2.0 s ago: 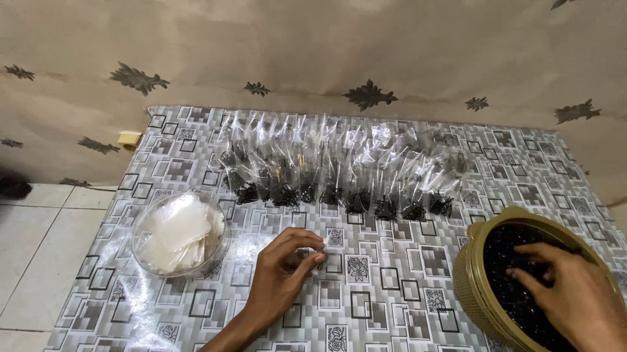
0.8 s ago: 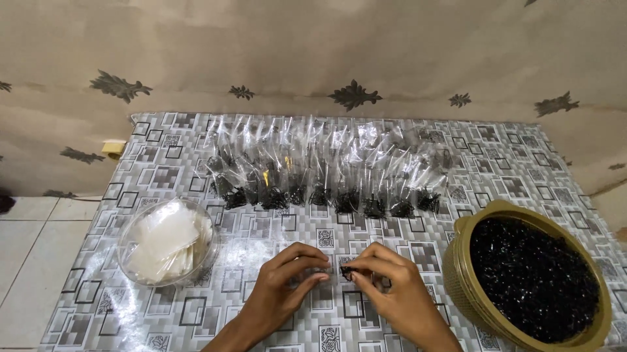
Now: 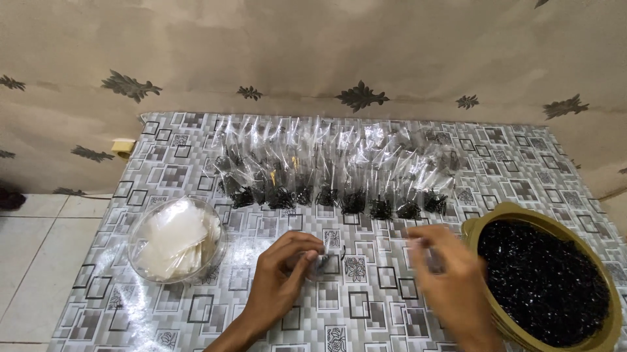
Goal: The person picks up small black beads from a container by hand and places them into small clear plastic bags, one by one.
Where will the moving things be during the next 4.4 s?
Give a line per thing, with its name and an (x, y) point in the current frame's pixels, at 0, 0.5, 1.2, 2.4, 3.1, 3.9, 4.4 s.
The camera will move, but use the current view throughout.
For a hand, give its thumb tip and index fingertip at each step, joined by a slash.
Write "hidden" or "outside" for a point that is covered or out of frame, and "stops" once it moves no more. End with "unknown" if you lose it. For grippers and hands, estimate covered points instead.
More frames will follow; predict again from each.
small clear plastic bag: (325, 262) (327, 259) (337, 268) (323, 258) (328, 266) (339, 266) (338, 268)
left hand: (313, 255)/(325, 250) (318, 254)/(322, 246) (333, 275)/(337, 265) (317, 254)/(323, 246) (325, 261)/(336, 257) (329, 268)/(335, 254) (328, 268)/(335, 253)
right hand: (412, 250)/(406, 238) (493, 267)/(491, 257) (370, 276)/(365, 267) (344, 269)/(340, 259) (336, 285)/(336, 274) (364, 252)/(350, 258) (366, 255)/(346, 270)

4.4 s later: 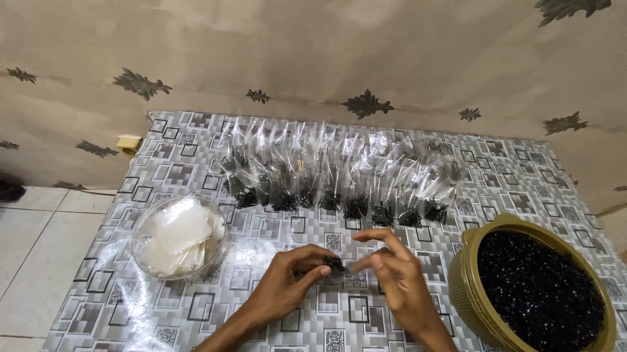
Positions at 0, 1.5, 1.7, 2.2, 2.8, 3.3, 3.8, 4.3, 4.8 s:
small clear plastic bag: (341, 271) (339, 267) (339, 265) (332, 244) (324, 202) (332, 205) (333, 210) stops
left hand: (330, 270)/(338, 256) (334, 268)/(338, 265) (329, 261)/(335, 258) (319, 240)/(322, 239) (316, 202)/(314, 199) (326, 206)/(314, 199) (328, 223)/(326, 202) (185, 240)/(186, 221) (194, 255)/(190, 237)
right hand: (369, 259)/(348, 273) (350, 265)/(330, 267) (356, 260)/(342, 258) (392, 246)/(365, 243) (363, 248)/(351, 246) (362, 247)/(351, 250) (356, 250)/(349, 252) (354, 253)/(345, 242) (355, 253)/(346, 245)

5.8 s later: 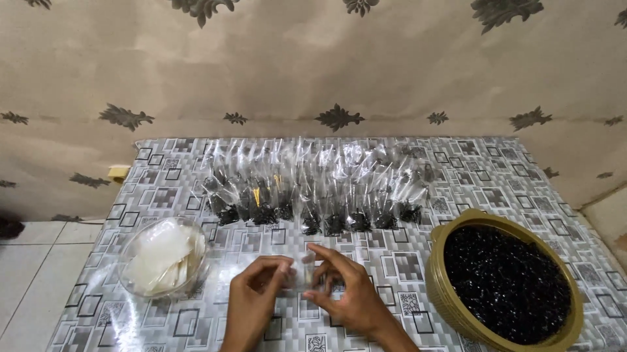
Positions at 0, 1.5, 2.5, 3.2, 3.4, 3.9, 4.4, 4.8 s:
small clear plastic bag: (300, 275) (319, 275) (309, 278) (305, 277) (313, 273) (319, 277) (318, 286) (312, 287)
left hand: (287, 270)/(293, 265) (314, 300)/(320, 267) (300, 284)/(307, 265) (298, 282)/(301, 258) (304, 296)/(296, 248) (308, 302)/(307, 255) (305, 292)/(318, 272) (300, 284)/(307, 277)
right hand: (305, 298)/(309, 243) (318, 286)/(320, 249) (318, 280)/(323, 290) (312, 289)/(309, 283) (307, 309)/(295, 291) (304, 305)/(294, 270) (310, 301)/(299, 296) (307, 303)/(297, 294)

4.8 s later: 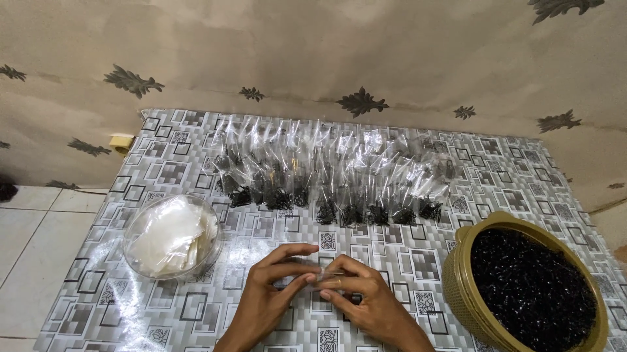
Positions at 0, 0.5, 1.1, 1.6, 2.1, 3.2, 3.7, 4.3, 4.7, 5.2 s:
small clear plastic bag: (327, 280) (328, 280) (320, 262) (321, 262) (323, 264) (342, 277) (344, 276) (329, 268) (337, 270) (340, 272)
pinch of black beads: hidden hidden hidden hidden (521, 242) (360, 276) (351, 274) hidden hidden hidden
left hand: (316, 276)/(323, 269) (323, 283)/(325, 276) (315, 259)/(320, 245) (318, 261)/(323, 250) (321, 263)/(324, 251) (333, 285)/(340, 274) (334, 284)/(340, 272) (320, 266)/(329, 256) (326, 272)/(333, 263) (326, 269)/(335, 262)
right hand: (321, 296)/(310, 286) (321, 299)/(318, 291) (475, 282)/(501, 248) (503, 269)/(505, 261) (523, 246)/(530, 242) (368, 285)/(362, 274) (366, 280)/(354, 269) (352, 304)/(351, 273) (361, 280)/(355, 271) (372, 271)/(365, 265)

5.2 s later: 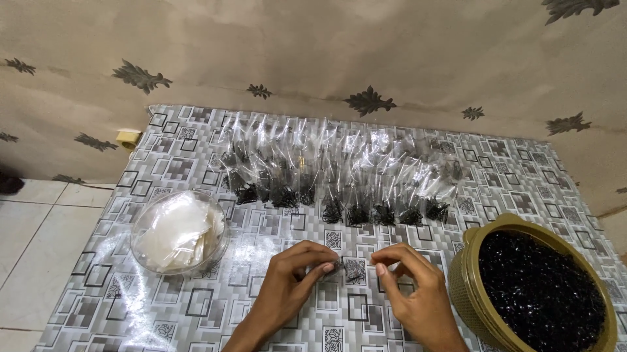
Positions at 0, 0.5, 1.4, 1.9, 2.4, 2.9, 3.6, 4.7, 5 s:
small clear plastic bag: (346, 269) (343, 267) (345, 268) (340, 275) (321, 258) (327, 259) (346, 269) (326, 256) (327, 261)
left hand: (332, 265)/(340, 259) (328, 267)/(336, 257) (331, 270)/(340, 259) (337, 280)/(345, 269) (315, 254)/(324, 245) (322, 256)/(329, 248) (332, 268)/(343, 264) (312, 250)/(326, 237) (330, 266)/(329, 239)
right hand: (378, 268)/(371, 262) (361, 276)/(357, 269) (370, 273)/(364, 260) (349, 301)/(338, 266) (321, 320)/(306, 288) (351, 283)/(344, 281) (359, 294)/(354, 266) (486, 268)/(500, 250) (506, 266)/(508, 256)

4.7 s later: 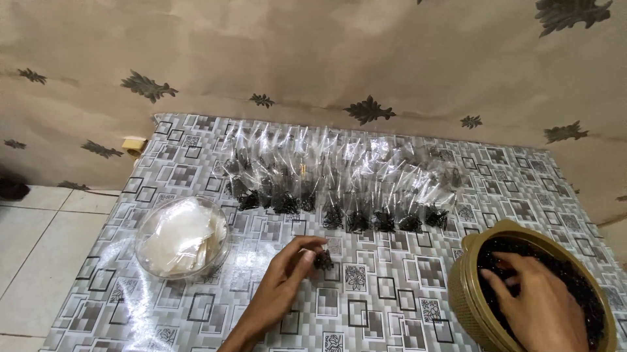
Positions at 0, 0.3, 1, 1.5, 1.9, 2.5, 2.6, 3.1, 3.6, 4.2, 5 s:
small clear plastic bag: (324, 261) (325, 266) (343, 276) (342, 276) (342, 277) (336, 284) (337, 283) (335, 279) (335, 274) (336, 276) (332, 267)
left hand: (310, 254)/(324, 242) (328, 270)/(327, 244) (338, 289)/(344, 261) (340, 289)/(342, 260) (338, 295)/(340, 262) (340, 295)/(345, 267) (337, 293)/(344, 267) (341, 298)/(344, 261) (334, 281)/(342, 264) (332, 282)/(340, 265) (323, 264)/(339, 252)
right hand: (483, 272)/(496, 255) (502, 271)/(504, 260) (376, 276)/(370, 269) (376, 275)/(373, 259) (362, 278)/(354, 274) (337, 297)/(319, 275) (342, 294)/(323, 273) (343, 289)/(321, 279) (353, 284)/(329, 276) (384, 272)/(352, 273) (514, 271)/(520, 260)

